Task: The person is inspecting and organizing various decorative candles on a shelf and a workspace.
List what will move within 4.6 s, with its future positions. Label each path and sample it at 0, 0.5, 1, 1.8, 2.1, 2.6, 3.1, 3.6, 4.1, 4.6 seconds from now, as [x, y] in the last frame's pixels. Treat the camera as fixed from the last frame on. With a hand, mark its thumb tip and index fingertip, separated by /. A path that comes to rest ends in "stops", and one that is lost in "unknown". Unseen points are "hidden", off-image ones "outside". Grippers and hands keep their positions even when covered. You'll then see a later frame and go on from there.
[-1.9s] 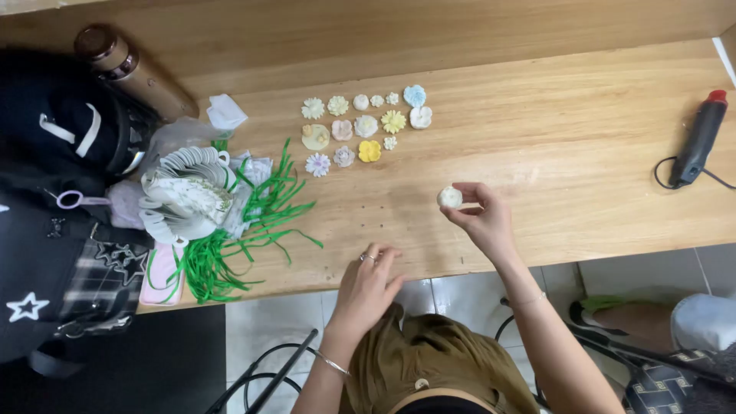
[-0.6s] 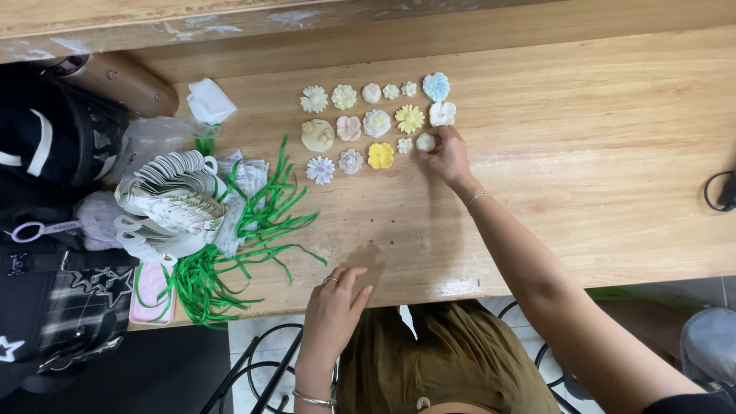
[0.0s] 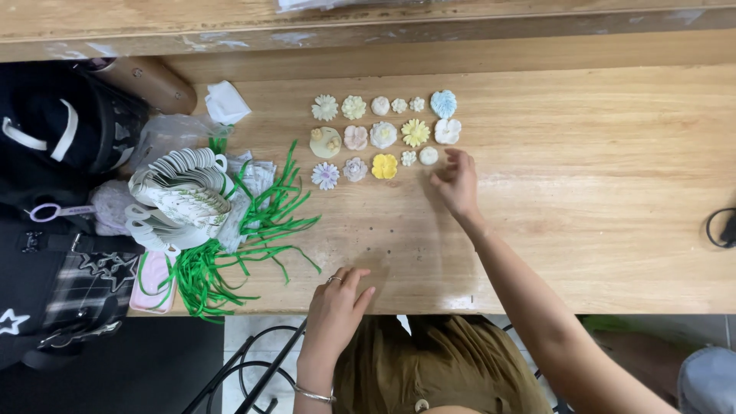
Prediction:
left hand: [371, 289]/[363, 275] [398, 265]/[387, 250] [339, 338]/[323, 331] outside outside outside outside outside outside outside
right hand: [432, 174]/[447, 151] [426, 230]/[420, 225] [354, 208]/[346, 205] outside outside outside outside outside outside outside

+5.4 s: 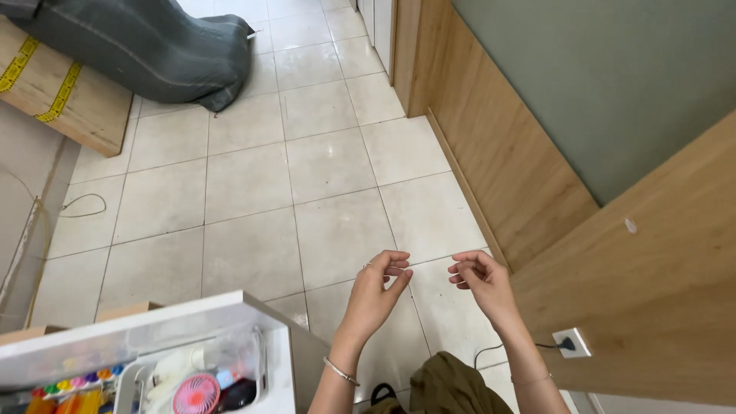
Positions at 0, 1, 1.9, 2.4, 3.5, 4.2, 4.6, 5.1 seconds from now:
left hand: [410, 272]/[406, 259] [368, 51]/[366, 48] outside outside outside outside outside outside
right hand: [462, 264]/[455, 259] [406, 56]/[402, 58] outside outside outside outside outside outside

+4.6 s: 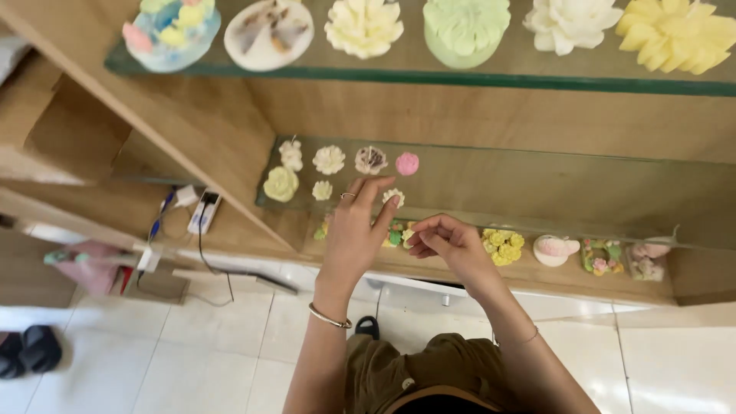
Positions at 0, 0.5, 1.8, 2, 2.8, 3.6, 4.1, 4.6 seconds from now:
small bright pink rose candle: [407, 163] [407, 163] [430, 161] [436, 165] [461, 199] [436, 236] [512, 297] outside
left hand: [396, 198]/[390, 180] [418, 182]/[414, 160] [442, 180]/[423, 123] [451, 184]/[429, 123] [468, 279]/[462, 203] [434, 267]/[449, 226] [511, 328]/[511, 281] outside
right hand: [426, 230]/[416, 229] [430, 210]/[421, 205] [470, 196]/[459, 168] [485, 198]/[459, 177] [495, 193]/[451, 167] [491, 221]/[429, 194] [567, 324]/[534, 279] outside

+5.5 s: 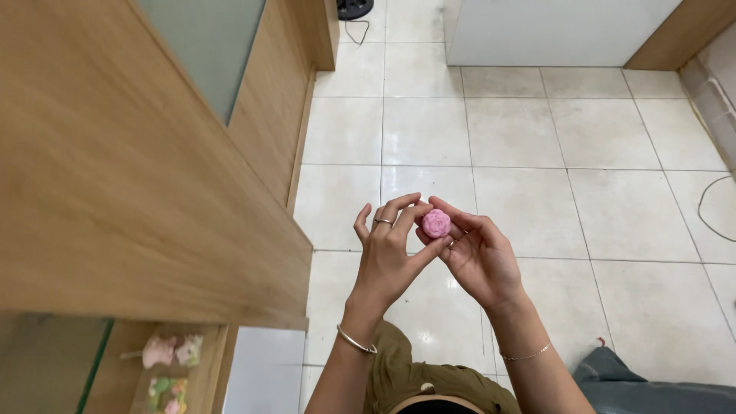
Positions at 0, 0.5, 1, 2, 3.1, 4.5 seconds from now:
small bright pink rose candle: [436, 223] [406, 85] outside outside outside outside
left hand: [448, 243]/[430, 211] [414, 95]/[402, 72] outside outside outside outside
right hand: [468, 214]/[432, 201] [433, 78]/[408, 74] outside outside outside outside

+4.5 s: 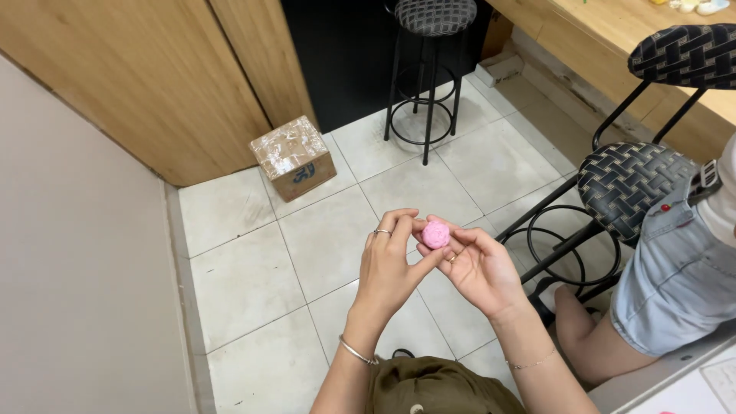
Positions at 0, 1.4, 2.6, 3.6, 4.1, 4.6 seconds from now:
small bright pink rose candle: [436, 235] outside outside outside [697, 20] [695, 19]
left hand: [445, 251]/[423, 225] outside outside outside outside outside
right hand: [461, 230]/[429, 220] [538, 9]/[524, 10] outside [684, 9]/[695, 12] [684, 30]/[696, 31] [680, 30]/[694, 29]

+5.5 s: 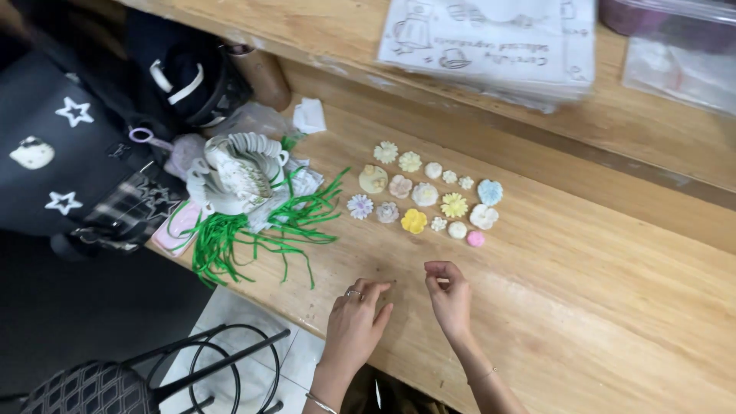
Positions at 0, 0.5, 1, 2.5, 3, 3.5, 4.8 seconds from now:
left hand: [389, 307]/[384, 286] [281, 364]/[269, 347] outside outside outside unknown
right hand: [432, 275]/[429, 268] [331, 300]/[323, 295] outside outside outside outside unknown

